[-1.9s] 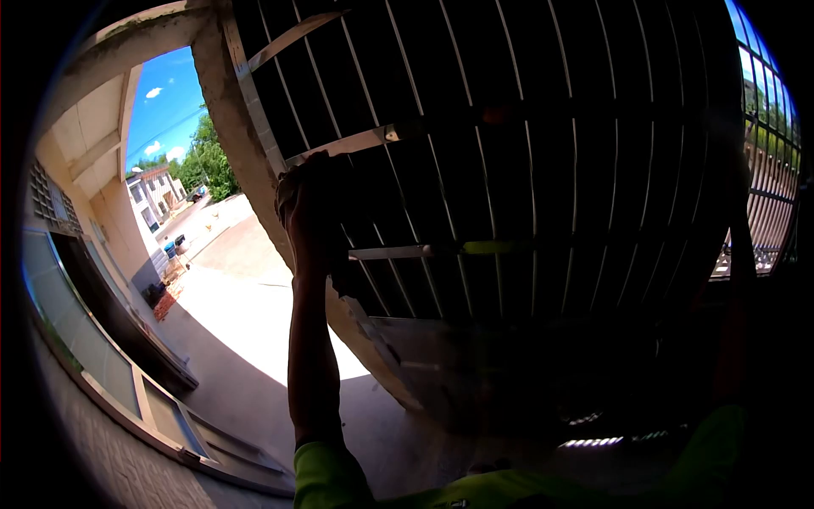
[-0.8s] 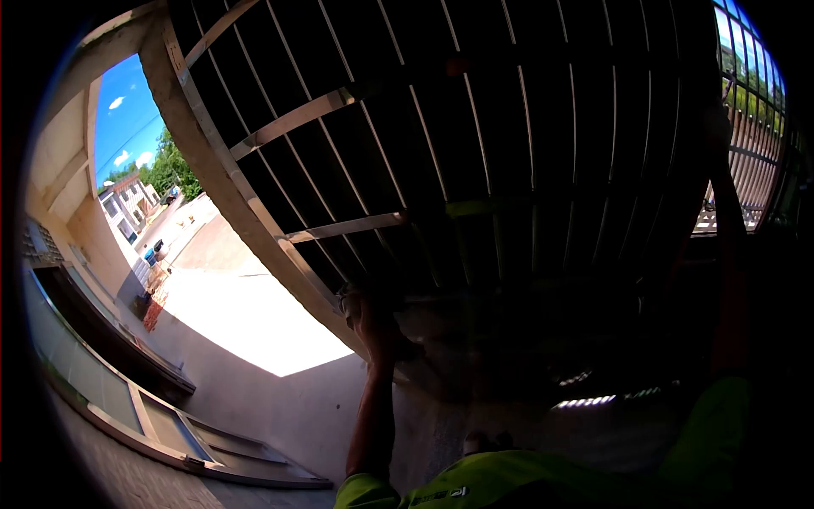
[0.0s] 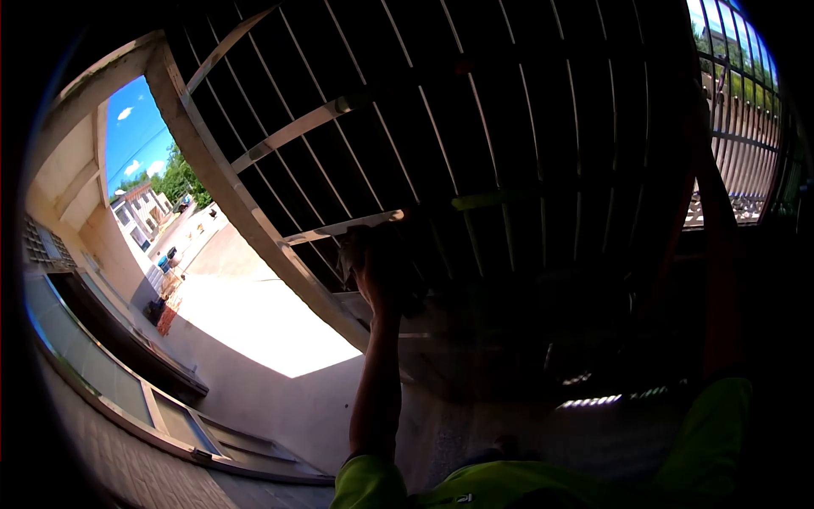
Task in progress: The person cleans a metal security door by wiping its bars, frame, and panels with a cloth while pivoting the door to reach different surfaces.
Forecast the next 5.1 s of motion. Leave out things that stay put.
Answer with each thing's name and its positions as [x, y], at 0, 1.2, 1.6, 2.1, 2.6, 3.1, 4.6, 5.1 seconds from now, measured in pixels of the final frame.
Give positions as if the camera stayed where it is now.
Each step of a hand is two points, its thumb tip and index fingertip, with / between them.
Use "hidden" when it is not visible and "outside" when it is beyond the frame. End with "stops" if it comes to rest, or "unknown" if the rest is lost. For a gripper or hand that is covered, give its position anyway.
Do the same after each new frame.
gray crumpled cloth: [356, 252] [419, 285] [431, 293] [444, 288] [512, 290] [469, 286] [396, 30] [577, 175]
barred metal security door: [477, 201] [476, 208] [436, 206] [455, 195] [468, 189] [475, 201] [500, 201] [492, 200]
left hand: [390, 254]/[378, 232] [453, 302]/[452, 282] [463, 295]/[458, 273] [471, 277]/[458, 254] [529, 281]/[515, 256] [505, 282]/[500, 258] [465, 27]/outside [638, 176]/[643, 144]
right hand: [680, 78]/[678, 66] [698, 97]/[698, 83] [686, 72]/[679, 71] [658, 23]/[663, 22] [663, 31]/[664, 21] [676, 35]/[668, 23] [679, 32]/[680, 30] [671, 28]/[676, 37]

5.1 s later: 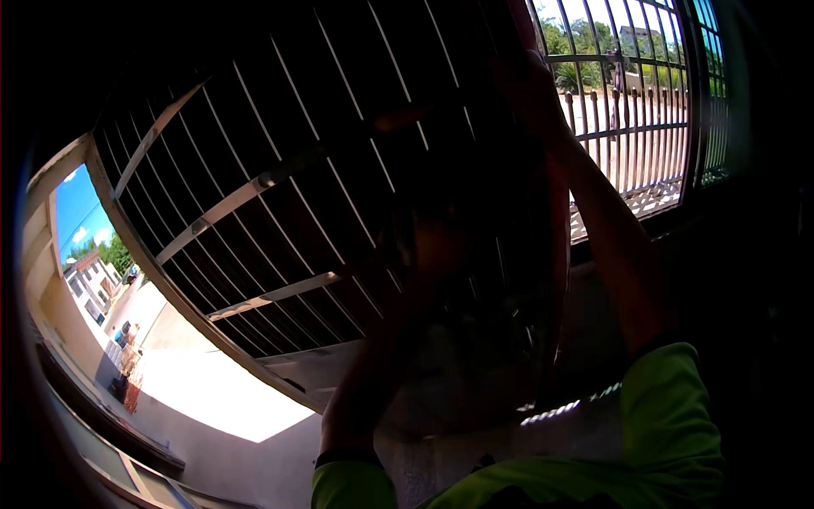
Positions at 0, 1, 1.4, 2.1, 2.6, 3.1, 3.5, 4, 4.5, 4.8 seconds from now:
gray crumpled cloth: [407, 235] [529, 248] [448, 320] hidden hidden hidden [178, 349] [153, 50] outside outside
barred metal security door: [356, 265] [366, 257] [349, 266] [306, 281] [306, 281] [306, 281] [325, 270] [343, 276] [344, 284] [322, 290]
left hand: [475, 218]/[473, 187] [542, 265]/[550, 246] [467, 325]/[468, 311] [404, 472]/[404, 468] unknown
right hand: [489, 57]/[504, 62] [479, 63]/[507, 59] [482, 61]/[508, 54] [589, 423]/[400, 446] unknown

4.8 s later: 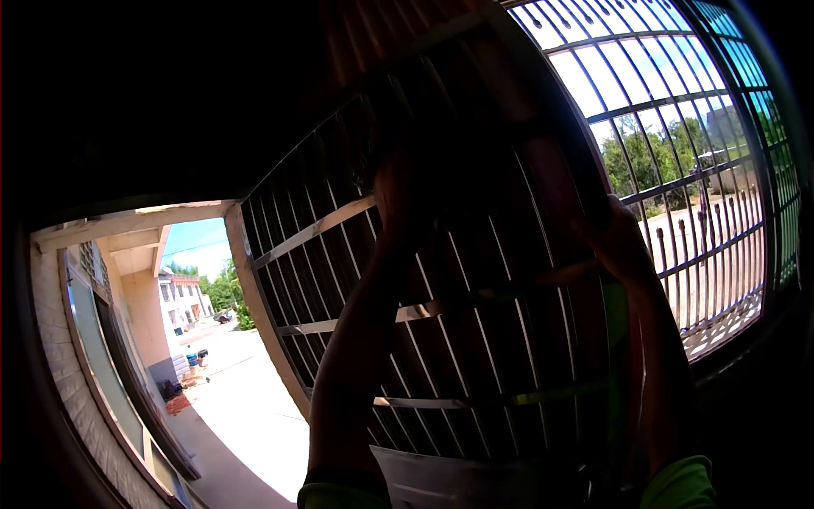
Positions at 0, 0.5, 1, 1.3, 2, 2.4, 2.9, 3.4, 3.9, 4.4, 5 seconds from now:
gray crumpled cloth: [392, 140] [345, 89] [348, 163] [310, 130] [341, 158] [418, 82] [513, 7] [594, 116] [534, 44] [380, 83] [274, 239]
barred metal security door: [420, 398] [427, 409] [410, 405] [404, 406] [410, 400] [416, 400] [423, 406] [410, 404] [421, 408] [420, 411] [400, 408]
left hand: [430, 152]/[408, 124] [368, 84]/[325, 90] [378, 158]/[349, 148] [327, 117]/[315, 114] [369, 153]/[348, 144] [475, 76]/[459, 54] outside [618, 145]/[606, 116] [552, 46]/[547, 25] [387, 55]/[374, 40] [284, 217]/[275, 209]
right hand: [573, 219]/[582, 201] [580, 229]/[591, 211] [580, 222]/[590, 214] [577, 225]/[594, 213] [582, 225]/[592, 204] [581, 226]/[597, 214] [588, 229]/[610, 217] [583, 233]/[602, 219] [579, 234]/[595, 216] [578, 234]/[593, 214] [586, 224]/[598, 223]

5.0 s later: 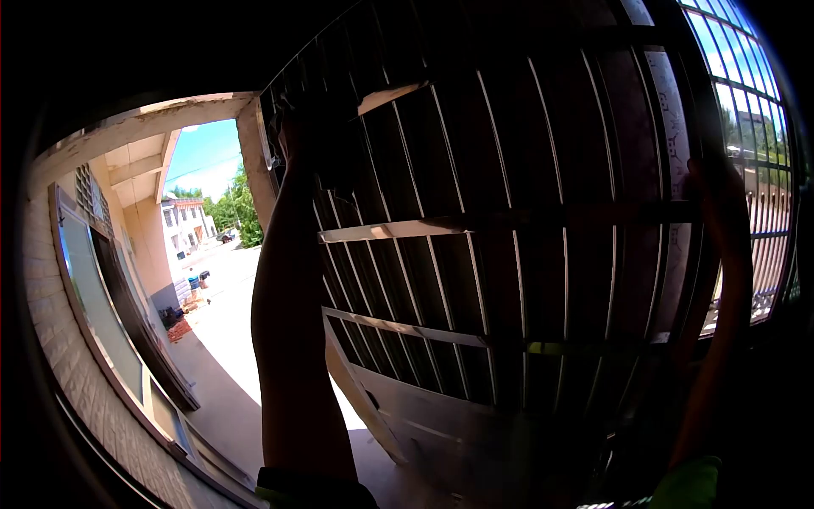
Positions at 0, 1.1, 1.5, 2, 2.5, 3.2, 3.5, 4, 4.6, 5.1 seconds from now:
gray crumpled cloth: [305, 127] [458, 369] [510, 493] [550, 495] [552, 492] [597, 448] [671, 418] [667, 397] [684, 386] [687, 371]
barred metal security door: [439, 333] [488, 337] [500, 343] [500, 343] [500, 343] [500, 343] [500, 343] [497, 335] [493, 334] [473, 343]
left hand: [322, 100]/[309, 93] [479, 389]/[479, 374] [506, 487]/[507, 471] [538, 502]/[551, 480] [537, 501]/[556, 476] [591, 478]/[605, 428] [590, 439]/[608, 399] [587, 360]/[581, 322] [580, 360]/[571, 327] [584, 364]/[568, 331]
right hand: [690, 157]/[694, 160] [701, 162]/[697, 140] [758, 349]/[765, 297] unknown

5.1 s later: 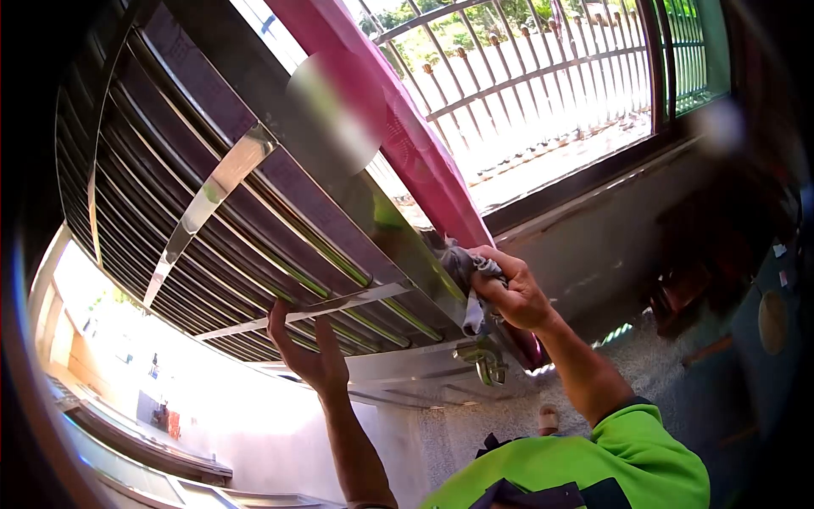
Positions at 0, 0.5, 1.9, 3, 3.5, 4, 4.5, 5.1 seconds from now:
gray crumpled cloth: [471, 277] [494, 346] [483, 488] [498, 482] [474, 498] hidden hidden [536, 439]
barred metal security door: [270, 318] [268, 330] [236, 479] [198, 423] [197, 430] [203, 441] [204, 423] [291, 488]
left hand: [319, 318]/[279, 299] [316, 362]/[278, 332] unknown
right hand: [472, 275]/[458, 263] [493, 336]/[481, 330] [490, 494]/[473, 486] [494, 483]/[490, 477] [463, 492]/[461, 488] unknown

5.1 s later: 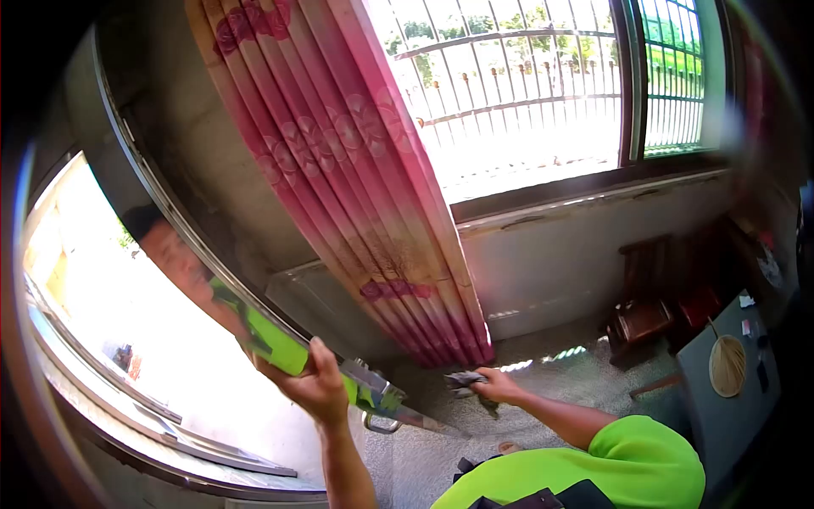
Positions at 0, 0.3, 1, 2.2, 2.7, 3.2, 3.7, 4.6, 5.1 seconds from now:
gray crumpled cloth: [468, 386] [557, 417] [350, 188] [447, 321] [448, 358] [390, 233] [401, 307] [343, 322] [322, 322]
barred metal security door: [261, 333] [259, 262] [267, 250] [264, 260] [259, 254] [265, 240] [270, 240] [268, 231] [263, 236]
left hand: [310, 343]/[258, 333] [380, 260]/[331, 247] [394, 256]/[344, 227] [321, 252]/[296, 227] [321, 254]/[305, 230] [328, 244]/[300, 215] [382, 334]/[355, 295] [349, 329]/[333, 315] [325, 324]/[318, 323]
right hand: [470, 386]/[469, 378] [552, 405]/[560, 399] [363, 229]/[359, 194] [447, 323]/[451, 309] [449, 354]/[453, 341] [396, 253]/[400, 223] [399, 330]/[395, 295] [359, 179]/[386, 155] [350, 182]/[380, 166]

